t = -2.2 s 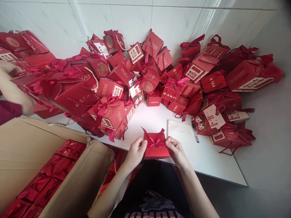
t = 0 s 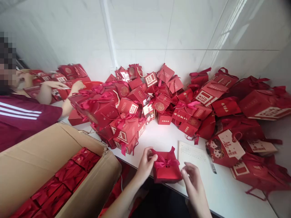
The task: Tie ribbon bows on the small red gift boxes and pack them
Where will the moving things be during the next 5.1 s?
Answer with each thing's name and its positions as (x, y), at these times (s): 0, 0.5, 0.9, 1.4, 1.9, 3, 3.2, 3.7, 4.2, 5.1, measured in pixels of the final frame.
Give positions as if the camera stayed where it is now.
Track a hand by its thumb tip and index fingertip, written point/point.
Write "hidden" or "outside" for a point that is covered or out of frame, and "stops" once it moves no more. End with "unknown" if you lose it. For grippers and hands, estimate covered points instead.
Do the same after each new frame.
red gift box with satin bow: (166, 167) (170, 180) (185, 191) (158, 203) (176, 187) hidden outside hidden hidden (147, 169)
left hand: (157, 154)/(154, 149) (159, 175)/(152, 161) (136, 152)/(141, 139) (132, 167)/(132, 149) (149, 188)/(133, 140) (141, 178)/(142, 161) (133, 174)/(132, 162) (137, 178)/(135, 184) outside (58, 194)/(74, 189)

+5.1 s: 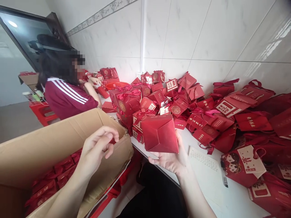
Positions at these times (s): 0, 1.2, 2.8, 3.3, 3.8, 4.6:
red gift box with satin bow: (160, 134) (92, 129) (78, 173) (81, 169) hidden hidden
lined paper notebook: (206, 174) (206, 174) (206, 174) (206, 174) (206, 174) (200, 173)
left hand: (112, 132)/(117, 136) (91, 122)/(104, 119) (89, 187)/(86, 177) unknown
right hand: (176, 130)/(154, 136) (116, 126)/(113, 125) (113, 148)/(113, 150) (110, 148)/(110, 148) (192, 161)/(190, 162) (222, 174)/(218, 163)

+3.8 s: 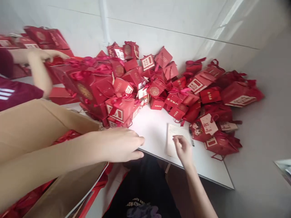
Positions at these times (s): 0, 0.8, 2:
black and clear pen: (192, 141) (192, 139) (185, 131)
right hand: (174, 139)/(172, 139) (192, 140)/(189, 132) (171, 128)/(175, 131)

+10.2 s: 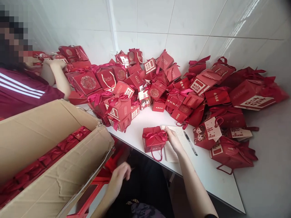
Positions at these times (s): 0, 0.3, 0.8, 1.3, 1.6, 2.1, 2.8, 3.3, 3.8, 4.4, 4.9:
right hand: (165, 126)/(165, 136) (162, 130)/(166, 137) (165, 132)/(168, 139) (200, 133)/(201, 139) (196, 118)/(194, 122) (176, 93)/(175, 103) (158, 137)/(158, 138) (155, 137)/(155, 139) (158, 136)/(157, 138) (157, 135)/(157, 137) (161, 141)/(160, 141)

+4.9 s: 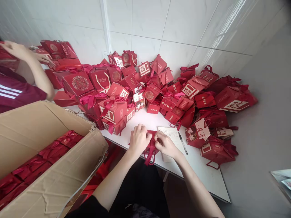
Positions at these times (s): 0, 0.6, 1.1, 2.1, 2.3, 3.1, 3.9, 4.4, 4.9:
red gift box with ribbon and rope handle: (151, 144) (148, 142) (145, 141) (147, 141) (147, 142) stops
left hand: (146, 133)/(146, 135) (143, 129)/(142, 129) (134, 127)/(133, 130) (122, 121)/(126, 126) (123, 122)/(125, 125) (121, 125)/(120, 124) (122, 128)/(122, 129) (119, 112)/(119, 115) (148, 107)/(150, 109)
right hand: (158, 142)/(157, 143) (151, 139)/(153, 139) (152, 141)/(152, 142) (156, 130)/(156, 134) (166, 130)/(164, 132) (207, 147)/(204, 145) (193, 136)/(192, 140) (188, 127)/(182, 127) (169, 104)/(172, 109)

